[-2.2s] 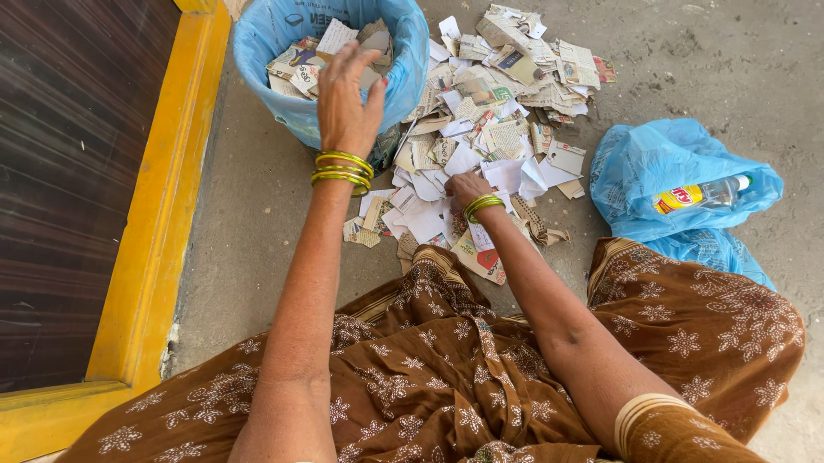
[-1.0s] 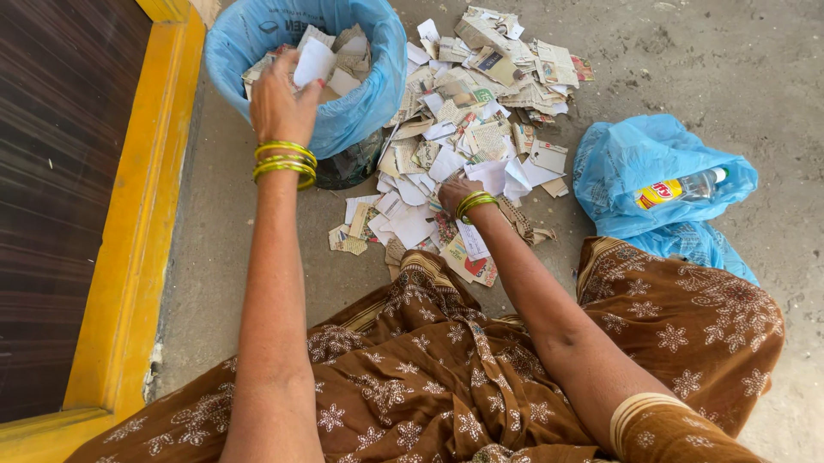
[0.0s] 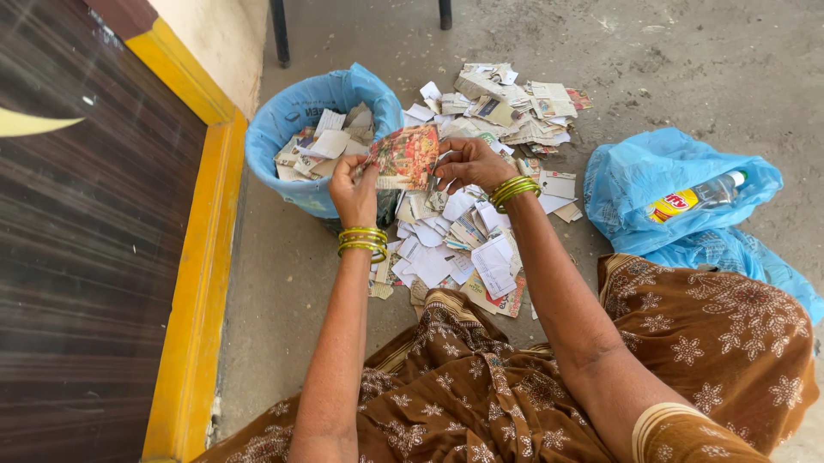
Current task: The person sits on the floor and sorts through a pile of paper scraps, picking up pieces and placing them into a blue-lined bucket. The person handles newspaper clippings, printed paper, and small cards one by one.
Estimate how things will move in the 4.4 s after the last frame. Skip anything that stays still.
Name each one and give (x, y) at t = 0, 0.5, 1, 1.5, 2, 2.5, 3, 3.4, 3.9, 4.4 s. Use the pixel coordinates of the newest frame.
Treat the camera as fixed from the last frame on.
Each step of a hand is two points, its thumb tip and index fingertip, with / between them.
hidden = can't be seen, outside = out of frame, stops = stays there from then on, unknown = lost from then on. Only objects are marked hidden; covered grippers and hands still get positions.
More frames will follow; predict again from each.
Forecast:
colorful newspaper clipping: (406, 157) (410, 156) (411, 157) (333, 140) (318, 143) hidden hidden hidden hidden hidden
folded white printed paper: (494, 266) (494, 266) (494, 266) (494, 266) (494, 266) (478, 266) (441, 198) (440, 187) (456, 121) (383, 166)
newspaper clipping with red patch and headline: hidden hidden hidden hidden hidden hidden (428, 167) (406, 160) (403, 185) (384, 203)
left hand: (376, 160)/(370, 155) (384, 162)/(383, 164) (384, 163)/(382, 164) (312, 157)/(310, 155) (347, 170)/(330, 151) (368, 152)/(360, 133) (423, 184)/(418, 169) (408, 175)/(404, 162) (381, 171)/(377, 149) (372, 163)/(372, 160)
right hand: (439, 170)/(435, 160) (449, 159)/(449, 158) (450, 157)/(449, 156) (447, 158)/(444, 158) (439, 182)/(435, 179) (472, 243)/(466, 236) (455, 179)/(453, 172) (466, 170)/(465, 165) (486, 119)/(490, 115) (402, 208)/(397, 203)

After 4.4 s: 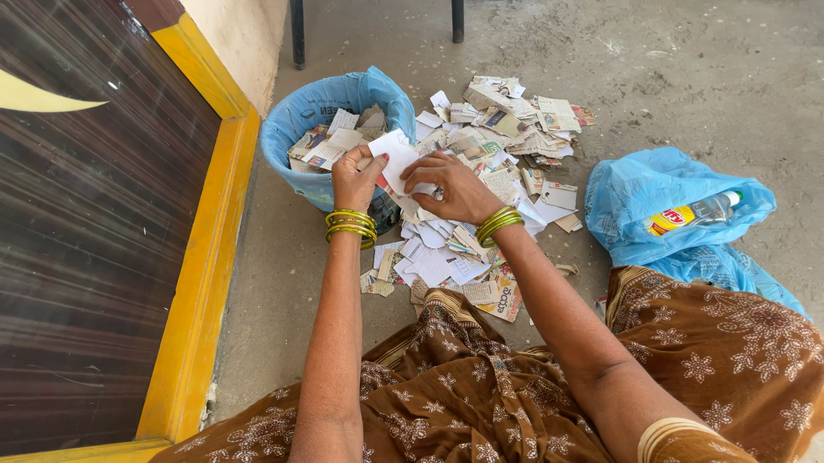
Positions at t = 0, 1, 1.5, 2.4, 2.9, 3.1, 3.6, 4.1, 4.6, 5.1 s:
folded white printed paper: (398, 157) (426, 202) (443, 266) (443, 266) (443, 266) (443, 266) (422, 266) (432, 203) (439, 170) (320, 128)
newspaper clipping with red patch and headline: (398, 192) (397, 166) (427, 165) (409, 169) (321, 150) hidden hidden hidden hidden hidden
left hand: (388, 153)/(387, 151) (388, 166)/(388, 160) (412, 159)/(381, 122) (389, 153)/(389, 152) (341, 158)/(329, 150) (363, 145)/(355, 136) (418, 179)/(416, 165) (421, 178)/(412, 166) (416, 175)/(411, 175) (313, 146)/(308, 142)
right hand: (416, 196)/(411, 190) (431, 163)/(434, 146) (438, 150)/(440, 149) (437, 157)/(434, 152) (442, 220)/(440, 212) (438, 279)/(434, 254) (440, 284)/(442, 255) (435, 201)/(430, 189) (442, 170)/(441, 154) (436, 181)/(432, 178)

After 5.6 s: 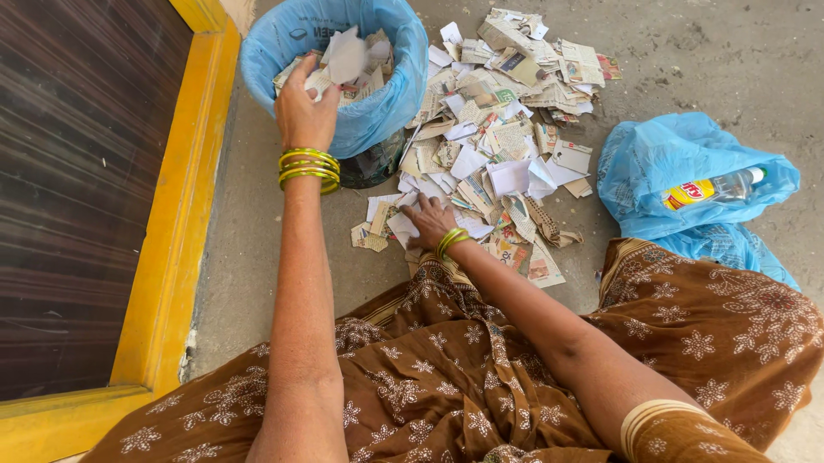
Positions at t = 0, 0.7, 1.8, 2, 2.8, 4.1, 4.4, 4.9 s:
small white card: (404, 229) (445, 184) (304, 89) hidden hidden hidden hidden hidden
white paper scrap with dark print: hidden (422, 221) (401, 231) (402, 231) (423, 168) (315, 107) stops
white paper with gray stripe: hidden hidden hidden hidden (416, 234) (405, 216) (426, 146) (455, 128)
left hand: (336, 86)/(310, 58) (432, 153)/(421, 134) (315, 87)/(287, 62) (341, 89)/(328, 61) (415, 168)/(409, 161) (394, 112)/(391, 89) (425, 162)/(415, 138) (418, 159)/(409, 150)
right hand: (409, 246)/(401, 206) (441, 163)/(431, 150) (408, 235)/(396, 209) (416, 224)/(401, 206) (438, 172)/(422, 152) (412, 224)/(410, 208) (425, 168)/(424, 152) (460, 129)/(462, 121)

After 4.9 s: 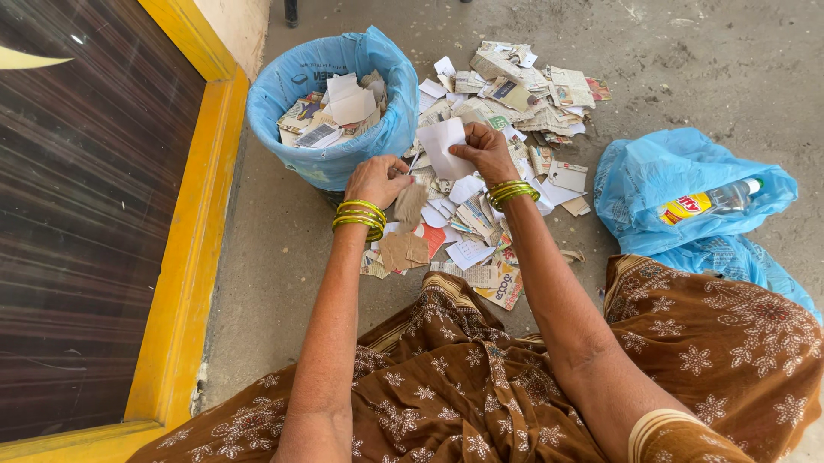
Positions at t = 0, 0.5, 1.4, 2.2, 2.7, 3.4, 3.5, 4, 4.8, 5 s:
white paper with gray stripe: (445, 148) (422, 157) hidden (334, 135) stops
torn brown cardboard piece: (411, 203) (411, 203) (411, 203) (427, 177) (422, 172) (314, 107) (346, 99) (360, 109) stops
flat tan cardboard piece: (400, 251) (400, 251) (400, 251) (400, 251) (400, 251) (400, 251) (394, 248) (403, 273) (418, 216) (424, 194)
left hand: (412, 178)/(404, 171) (410, 161)/(411, 156) (334, 116)/(328, 99) (416, 183)/(409, 171) (406, 166)/(401, 164) (328, 116)/(288, 90) (333, 120)/(297, 92) (423, 158)/(422, 138) (421, 181)/(412, 164) (415, 175)/(401, 174)
right hand: (451, 149)/(452, 141) (448, 160)/(434, 160) (417, 231)/(400, 218) (433, 185)/(437, 180) (451, 168)/(449, 164) (402, 238)/(395, 224) (408, 258)/(397, 228) (413, 235)/(409, 230) (419, 204)/(415, 196) (426, 183)/(424, 174)

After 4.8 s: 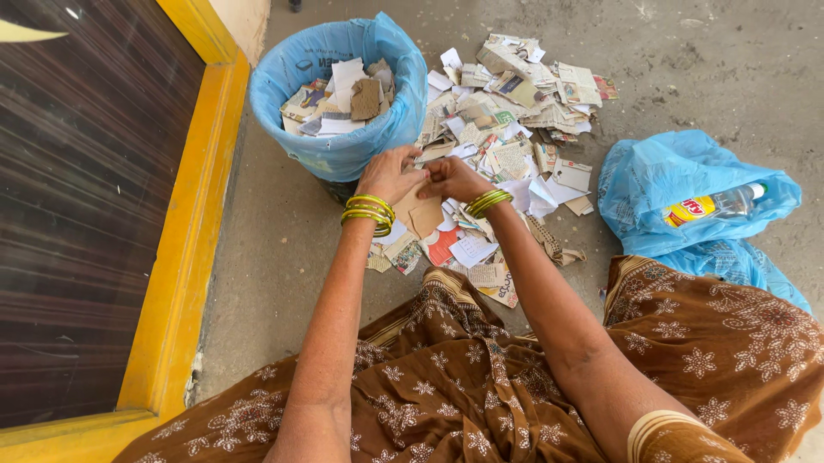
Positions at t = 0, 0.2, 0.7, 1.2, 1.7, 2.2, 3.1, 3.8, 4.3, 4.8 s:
flat tan cardboard piece: (420, 208) (427, 186) (324, 116) (323, 121) (322, 125) stops
red wrapper scrap: (442, 247) (442, 247) (442, 247) (437, 247) (433, 247) (446, 231) (449, 137) (687, 183) (648, 201) (657, 202)
left hand: (424, 173)/(415, 156) (418, 167)/(404, 165) (318, 103)/(268, 70) (378, 117)/(356, 85) (398, 125)/(388, 93) (421, 136)/(417, 110) (417, 142)/(414, 132) (500, 184)/(502, 170) (505, 200)/(506, 181) (473, 268)/(466, 254)
right hand: (421, 197)/(417, 188) (429, 176)/(427, 166) (431, 176)/(427, 169) (426, 244)/(404, 229) (436, 254)/(419, 228) (442, 223)/(439, 212) (458, 141)/(455, 140) (703, 173)/(719, 167) (664, 191)/(667, 182) (510, 207)/(508, 200)

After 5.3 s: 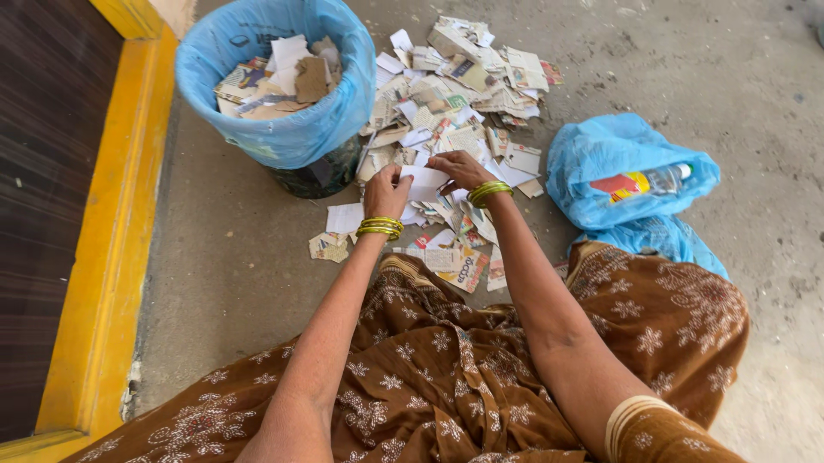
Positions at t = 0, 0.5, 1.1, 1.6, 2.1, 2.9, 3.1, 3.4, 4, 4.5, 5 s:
white handwritten paper slip: (424, 183) (404, 152) (408, 155) (393, 127) (352, 119) (287, 107) (287, 107) (287, 107) hidden hidden hidden
small newspaper scrap with green picture: (374, 239) (374, 239) (374, 239) (374, 239) (374, 239) (372, 227) (390, 179) (397, 161) (331, 86) (290, 95) hidden
left hand: (412, 176)/(405, 178) (394, 146)/(385, 159) (396, 162)/(392, 150) (371, 119)/(375, 111) (315, 93)/(279, 55) (388, 134)/(394, 125) (398, 188)/(392, 160) (386, 166)/(376, 169) (322, 92)/(323, 89) (304, 93)/(281, 67) (408, 180)/(403, 166)
right hand: (432, 160)/(428, 169) (425, 150)/(426, 148) (434, 140)/(426, 135) (430, 123)/(427, 125) (404, 179)/(396, 175) (376, 232)/(376, 226) (387, 204)/(386, 199) (399, 167)/(398, 165) (405, 155)/(400, 166) (376, 240)/(368, 217) (455, 180)/(453, 152)

